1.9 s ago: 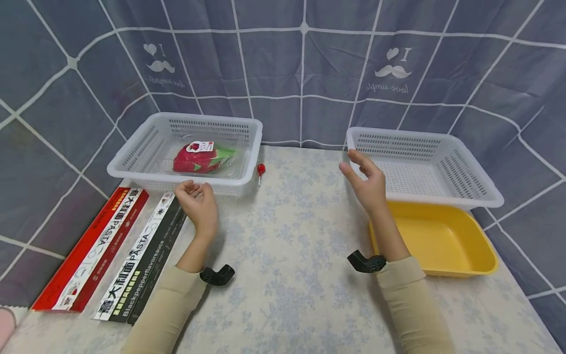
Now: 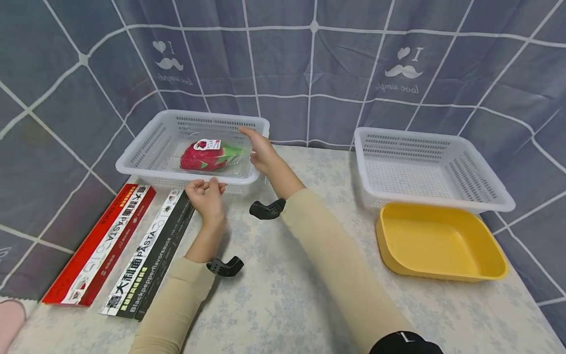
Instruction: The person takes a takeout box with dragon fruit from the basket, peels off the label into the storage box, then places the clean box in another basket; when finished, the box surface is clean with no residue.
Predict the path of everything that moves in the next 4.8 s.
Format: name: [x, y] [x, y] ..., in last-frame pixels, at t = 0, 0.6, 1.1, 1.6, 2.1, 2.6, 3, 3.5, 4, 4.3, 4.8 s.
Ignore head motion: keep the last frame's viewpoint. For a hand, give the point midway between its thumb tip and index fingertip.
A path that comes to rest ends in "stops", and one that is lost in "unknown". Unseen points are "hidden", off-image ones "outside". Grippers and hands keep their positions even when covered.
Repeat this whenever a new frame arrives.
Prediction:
clear plastic takeout box with dragon fruit: [210, 153] [210, 153] [202, 152] [206, 151] [208, 151] [206, 151] [203, 147] [202, 132] [213, 123] [223, 119] [250, 115]
white and red fruit label sticker: [207, 145] [207, 145] [197, 142] [197, 144] [198, 143] [197, 143] [196, 137] [198, 120] [211, 110] [221, 106] [251, 101]
right hand: [238, 130] [239, 140] [227, 147] [231, 143] [233, 143] [234, 143] [237, 140] [245, 127] [260, 120] [272, 117] [300, 115]

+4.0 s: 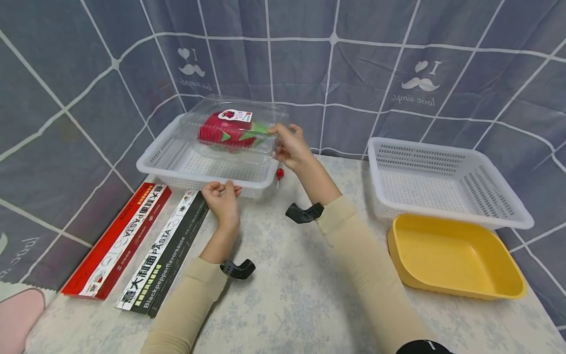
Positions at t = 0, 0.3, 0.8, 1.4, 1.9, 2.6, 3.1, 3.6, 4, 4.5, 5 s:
clear plastic takeout box with dragon fruit: [234, 128] [245, 124] [271, 121] [308, 129] [327, 140] [334, 156] [330, 170] [326, 189] [319, 214] [316, 230] [315, 239]
white and red fruit label sticker: [235, 115] [245, 112] [275, 108] [310, 118] [329, 128] [337, 145] [333, 159] [330, 179] [322, 204] [320, 221] [318, 232]
right hand: [277, 126] [289, 123] [317, 123] [353, 132] [368, 143] [377, 159] [375, 171] [374, 191] [368, 213] [365, 231] [362, 241]

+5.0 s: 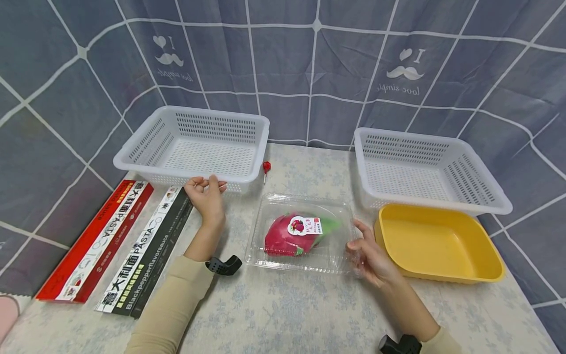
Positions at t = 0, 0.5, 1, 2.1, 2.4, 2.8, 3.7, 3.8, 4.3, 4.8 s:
left hand: [203, 177] [202, 177] [203, 177] [230, 185] [240, 193] [251, 206] [255, 219] stops
right hand: [348, 234] [348, 237] [347, 238] [348, 236] [345, 233] [331, 224] [315, 225] stops

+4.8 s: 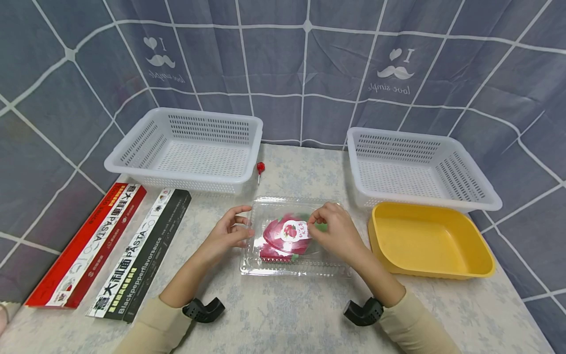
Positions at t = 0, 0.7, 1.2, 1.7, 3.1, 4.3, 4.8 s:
white and red fruit label sticker: [296, 230] [296, 230] [297, 230] [299, 230] [324, 219] [362, 213] [376, 216]
right hand: [308, 227] [307, 227] [308, 222] [310, 220] [336, 211] [376, 208] [391, 210]

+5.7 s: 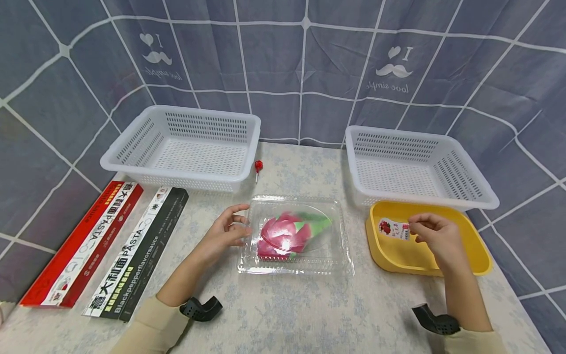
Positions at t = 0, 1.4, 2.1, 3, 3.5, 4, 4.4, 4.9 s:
clear plastic takeout box with dragon fruit: [294, 234] [296, 233] [295, 234] [292, 235] [290, 232] [299, 218] [311, 199] [330, 176]
white and red fruit label sticker: [394, 229] [387, 244] stops
left hand: [246, 218] [247, 217] [248, 217] [245, 222] [244, 218] [255, 200] [263, 180] [278, 154]
right hand: [405, 222] [406, 230] [458, 204] stops

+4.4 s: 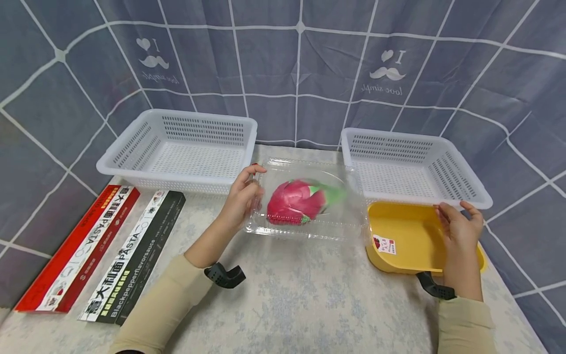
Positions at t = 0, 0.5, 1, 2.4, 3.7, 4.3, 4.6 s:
clear plastic takeout box with dragon fruit: [307, 200] [326, 177] [341, 159] [401, 142] [403, 167] [404, 170] [408, 172]
left hand: [260, 182] [274, 156] [287, 137] [346, 124] [369, 143] [377, 147] [380, 148]

